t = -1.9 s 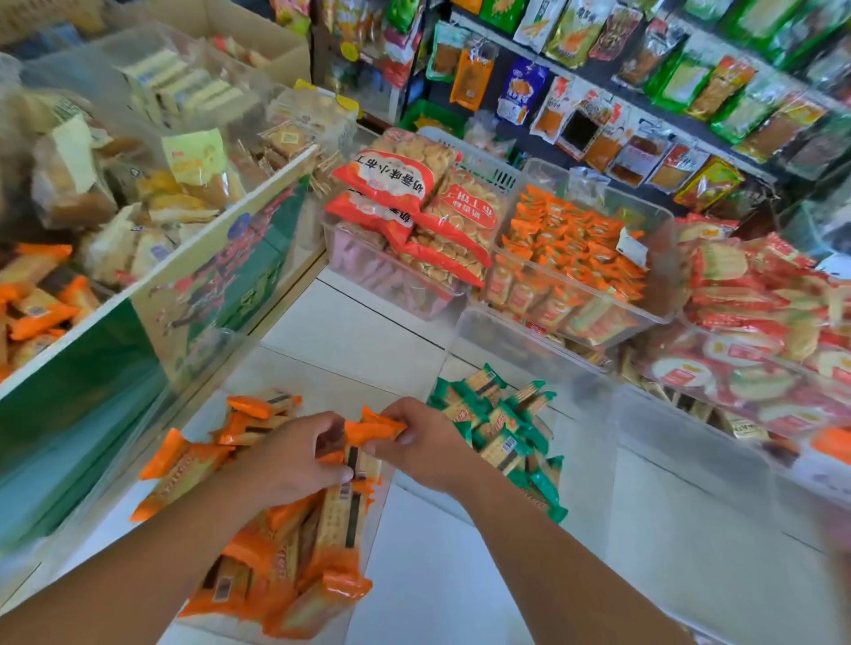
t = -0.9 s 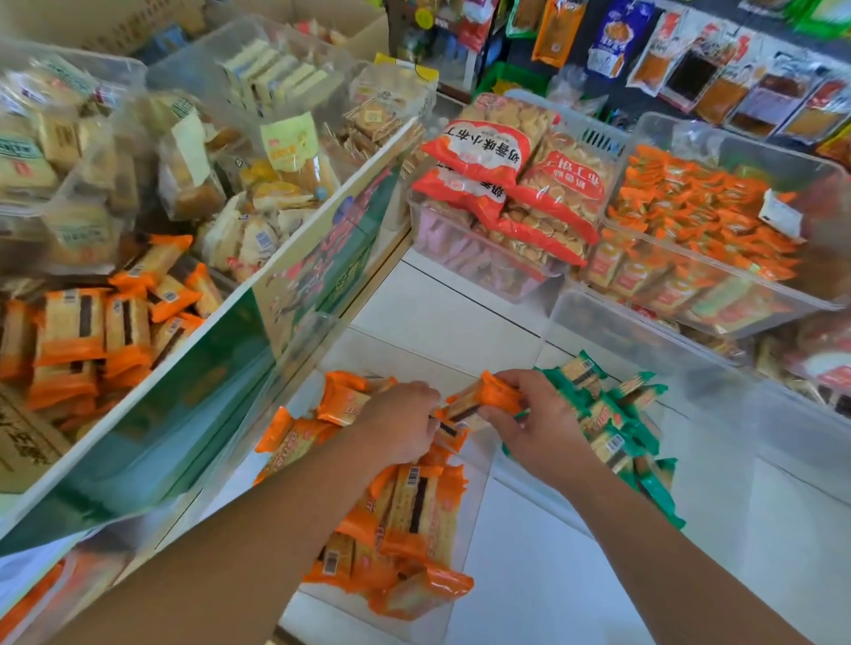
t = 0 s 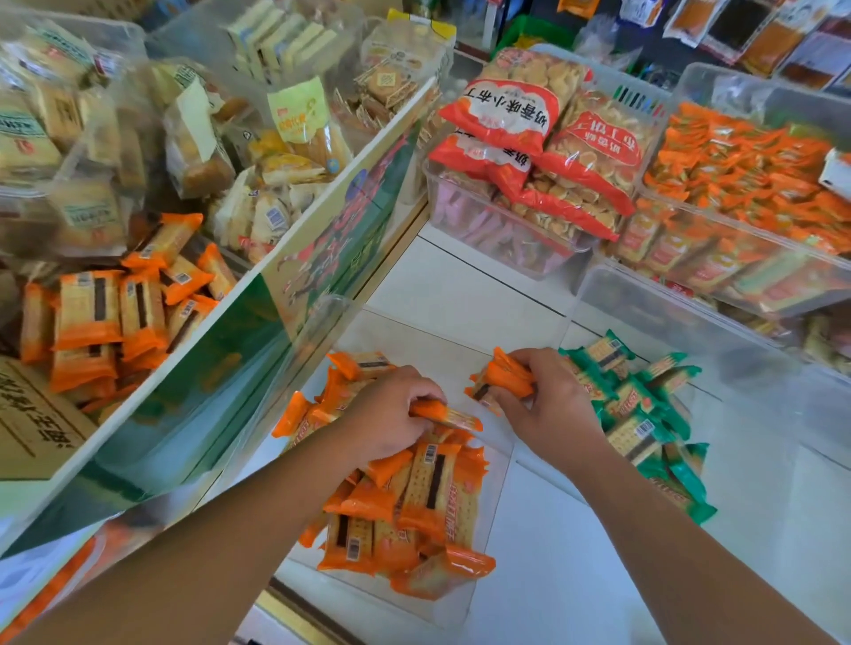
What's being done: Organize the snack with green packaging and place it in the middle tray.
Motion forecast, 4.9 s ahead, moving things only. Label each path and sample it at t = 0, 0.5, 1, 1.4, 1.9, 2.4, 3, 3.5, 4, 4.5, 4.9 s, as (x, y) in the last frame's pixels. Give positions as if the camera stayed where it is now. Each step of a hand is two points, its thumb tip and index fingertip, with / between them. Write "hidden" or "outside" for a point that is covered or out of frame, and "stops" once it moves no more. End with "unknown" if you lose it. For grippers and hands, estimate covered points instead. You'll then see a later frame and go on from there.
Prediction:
orange-wrapped cracker packet: (505, 375) (483, 393) (475, 386) (478, 388) (474, 387) (482, 385) (475, 374) (472, 378) (470, 382) (482, 375) (490, 375)
orange-wrapped cracker packet: (443, 415) (475, 406) (464, 397) (469, 401) (464, 400) (464, 392) hidden hidden hidden hidden hidden
orange-wrapped cracker packet: (429, 485) (429, 485) (434, 493) (441, 503) (423, 476) (435, 420) (420, 418) (443, 404) (416, 396) (468, 393) (482, 403)
left hand: (428, 421)/(441, 401) (463, 424)/(469, 403) (464, 475)/(465, 426) (480, 508)/(476, 450) (453, 454)/(447, 419) (411, 406)/(415, 368) (414, 418)/(401, 389) (451, 414)/(447, 367) (420, 395)/(413, 379) (472, 417)/(461, 378) (480, 412)/(469, 407)
right hand: (493, 392)/(506, 363) (463, 415)/(471, 383) (475, 408)/(485, 380) (482, 432)/(480, 410) (475, 429)/(474, 412) (473, 463)/(481, 438) (477, 425)/(464, 395) (471, 404)/(458, 363) (477, 408)/(469, 391) (488, 406)/(491, 389) (488, 421)/(492, 394)

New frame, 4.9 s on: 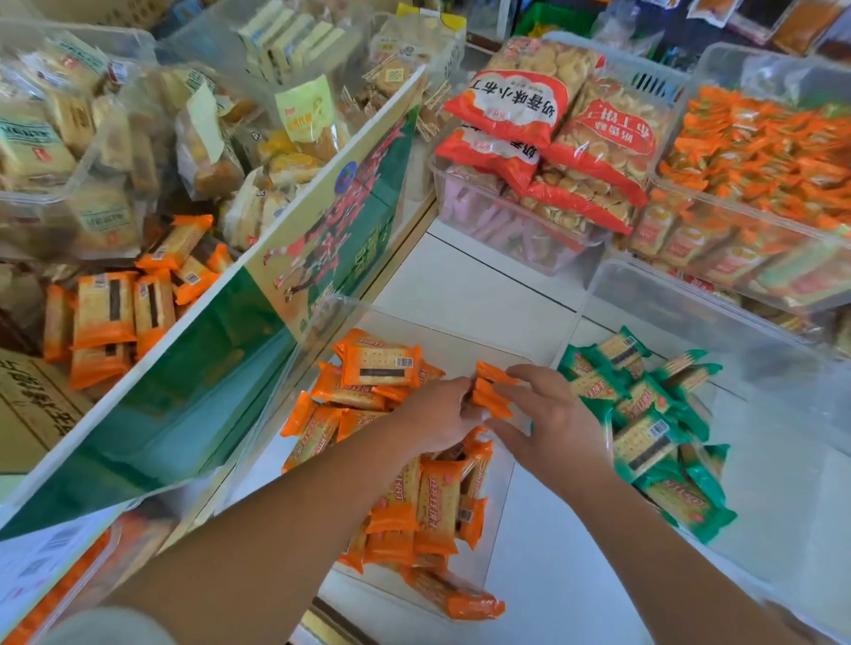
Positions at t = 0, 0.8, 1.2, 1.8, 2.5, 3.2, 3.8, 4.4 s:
orange-wrapped cracker packet: hidden (473, 465) (470, 465) (476, 460) (480, 494) (476, 458) (464, 439) (472, 449)
orange-wrapped cracker packet: (437, 505) (437, 505) (437, 505) (437, 505) (437, 505) (437, 505) (437, 505) (443, 562)
left hand: (487, 411)/(476, 406) (471, 483)/(468, 415) (462, 498)/(464, 433) (498, 475)/(450, 503) (495, 505)/(487, 484) (460, 463)/(459, 455) (472, 502)/(428, 499) (434, 564)/(469, 493)
right hand: (494, 420)/(498, 393) (489, 413)/(497, 412) (491, 413)/(496, 413) (480, 418)/(490, 417) (487, 419)/(488, 415) (474, 461)/(481, 453) (478, 452)/(479, 442) (485, 440)/(476, 437)

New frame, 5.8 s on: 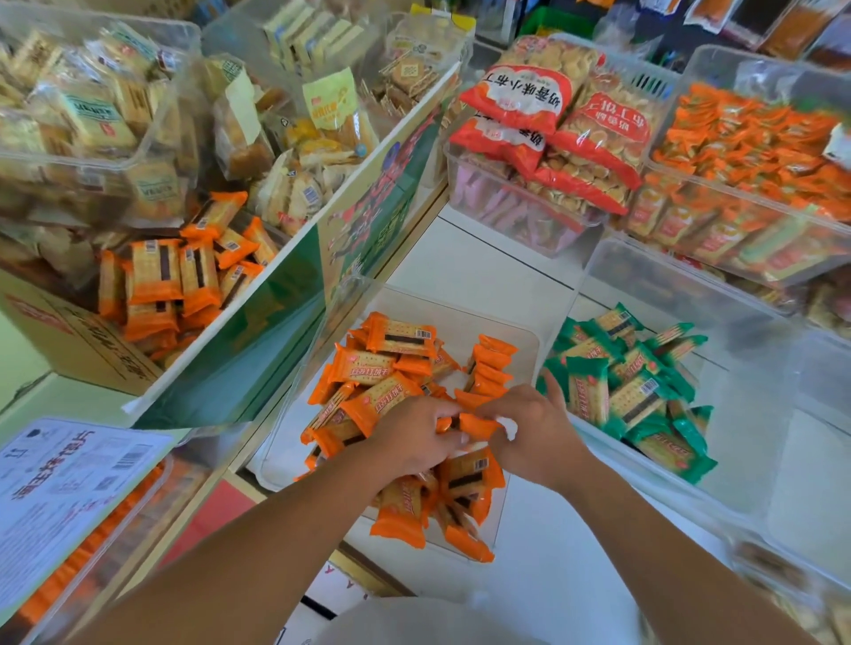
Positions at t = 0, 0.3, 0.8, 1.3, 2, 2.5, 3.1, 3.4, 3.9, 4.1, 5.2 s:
orange-wrapped cracker packet: (463, 535) (463, 535) (463, 535) (463, 535) (463, 535) (463, 535) (475, 547) (457, 511) (462, 481) (462, 467) (479, 471)
orange-wrapped cracker packet: (472, 424) (477, 409) (475, 403) (476, 406) hidden hidden hidden hidden hidden hidden hidden
orange-wrapped cracker packet: (402, 508) (443, 438) (463, 437) (471, 426) hidden hidden hidden hidden hidden hidden hidden
orange-wrapped cracker packet: (469, 472) (469, 472) (469, 472) (470, 481) (380, 388) (412, 378) stops
left hand: (471, 435)/(478, 420) (440, 455)/(460, 414) (459, 438)/(472, 423) (467, 506)/(473, 468) (411, 393)/(376, 377) (467, 506)/(449, 491) (486, 545)/(501, 484) (453, 532)/(462, 499) (462, 504)/(469, 471) (465, 491)/(462, 474) (421, 506)/(423, 458)
right hand: (492, 434)/(475, 418) (483, 426)/(486, 420) (496, 450)/(472, 429) (472, 439)/(471, 443) (470, 435)/(470, 431) (479, 448)/(471, 446) (476, 439)/(468, 432) (488, 449)/(472, 433) (466, 445)/(460, 426) (457, 492)/(467, 462) (464, 485)/(466, 455)

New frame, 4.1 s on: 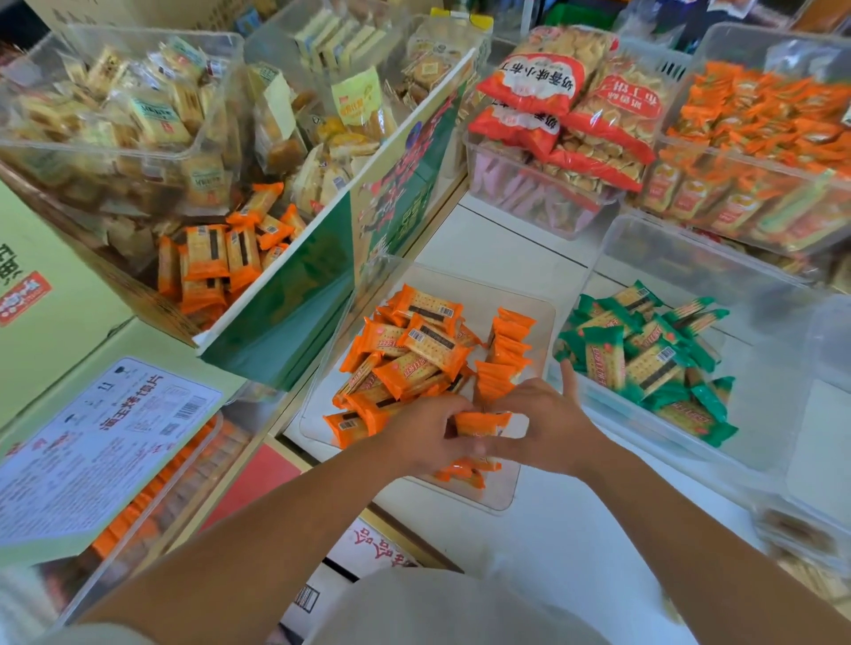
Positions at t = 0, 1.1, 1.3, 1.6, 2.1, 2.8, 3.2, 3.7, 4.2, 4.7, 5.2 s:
orange-wrapped cracker packet: (481, 424) (498, 430) (498, 431) (502, 416) (507, 412) (493, 406) (494, 421) (493, 424) (483, 423) stops
orange-wrapped cracker packet: hidden (448, 450) (442, 408) (406, 356) (407, 369) stops
orange-wrapped cracker packet: hidden hidden hidden (460, 449) (473, 455) (467, 457) (480, 435) (473, 437) (473, 438) (473, 438) hidden
orange-wrapped cracker packet: hidden hidden hidden hidden hidden hidden (469, 473) (465, 472) (453, 485) (464, 485) (465, 496)
left hand: (485, 446)/(482, 430) (443, 461)/(446, 420) (438, 422)/(441, 399) (383, 358)/(389, 317) (483, 482)/(465, 446) (471, 467)/(454, 453) (476, 453)/(469, 441) (447, 473)/(462, 472) (433, 471)/(467, 459) (443, 480)/(455, 498) (472, 506)/(476, 481)
right hand: (476, 441)/(486, 420) (484, 443)/(485, 416) (482, 441)/(484, 415) (485, 424)/(487, 401) (494, 425)/(493, 392) (495, 438)/(489, 395) (492, 440)/(483, 412) (486, 446)/(496, 429) (460, 506)/(459, 477) (487, 461)/(483, 455) (484, 495)/(479, 469)

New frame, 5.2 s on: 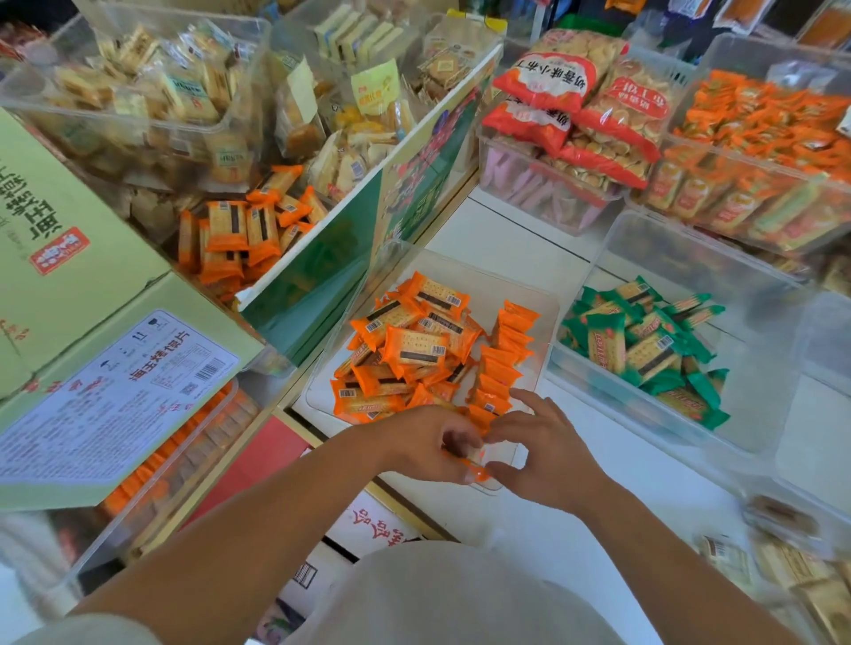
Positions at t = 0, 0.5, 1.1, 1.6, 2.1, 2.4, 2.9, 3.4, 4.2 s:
orange-wrapped cracker packet: (469, 465) (463, 438) (482, 443) stops
left hand: (476, 473)/(480, 452) (453, 396)/(469, 394) (485, 451)/(470, 443) (475, 449)/(455, 428) (476, 438)/(468, 432) (463, 308)/(466, 302) (465, 313)/(460, 311) (474, 321)/(472, 308) (474, 326)/(476, 321)
right hand: (488, 464)/(484, 441) (466, 440)/(471, 436) (498, 410)/(500, 406) (497, 411)/(497, 408) (503, 390)/(506, 385) (514, 335)/(517, 322) (509, 329)/(518, 314) (518, 318)/(521, 313) (519, 322)/(521, 319)

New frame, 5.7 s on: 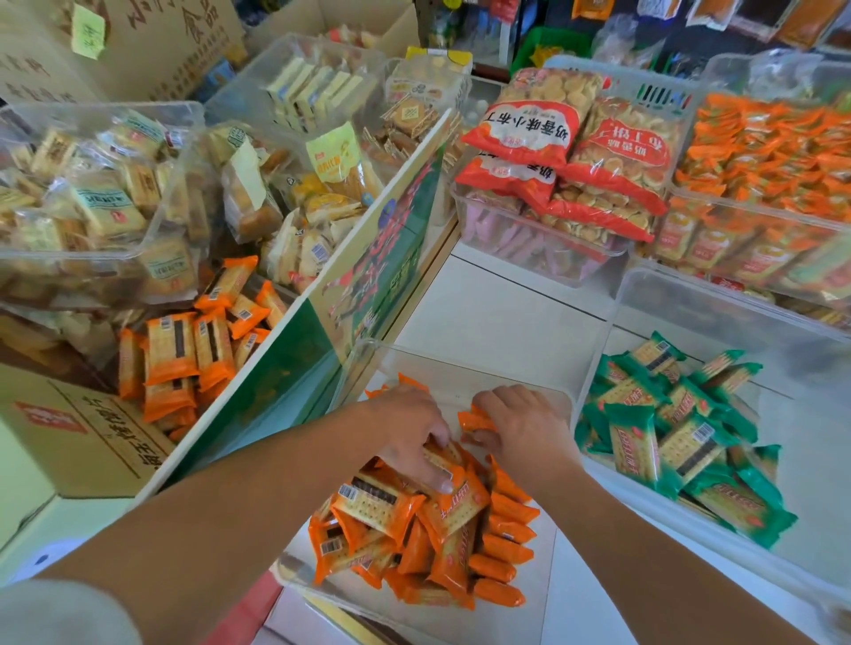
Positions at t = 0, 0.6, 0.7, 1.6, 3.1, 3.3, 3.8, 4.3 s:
orange-wrapped cracker packet: (441, 465) (447, 423) (452, 415) (484, 435) hidden hidden hidden hidden
orange-wrapped cracker packet: hidden hidden hidden hidden (462, 459) (470, 454) (477, 451) (481, 446)
left hand: (451, 487)/(438, 446) (456, 447)/(446, 413) (464, 444)/(453, 408) (440, 446)/(421, 430) (462, 467)/(465, 428) (466, 480)/(470, 425) (451, 478)/(444, 437) (436, 502)/(428, 494)
right hand: (477, 437)/(482, 411) (489, 416)/(479, 400) (481, 417)/(472, 394) (484, 439)/(492, 398) (478, 463)/(463, 410) (474, 462)/(467, 415) (491, 449)/(488, 410) (493, 448)/(490, 405)

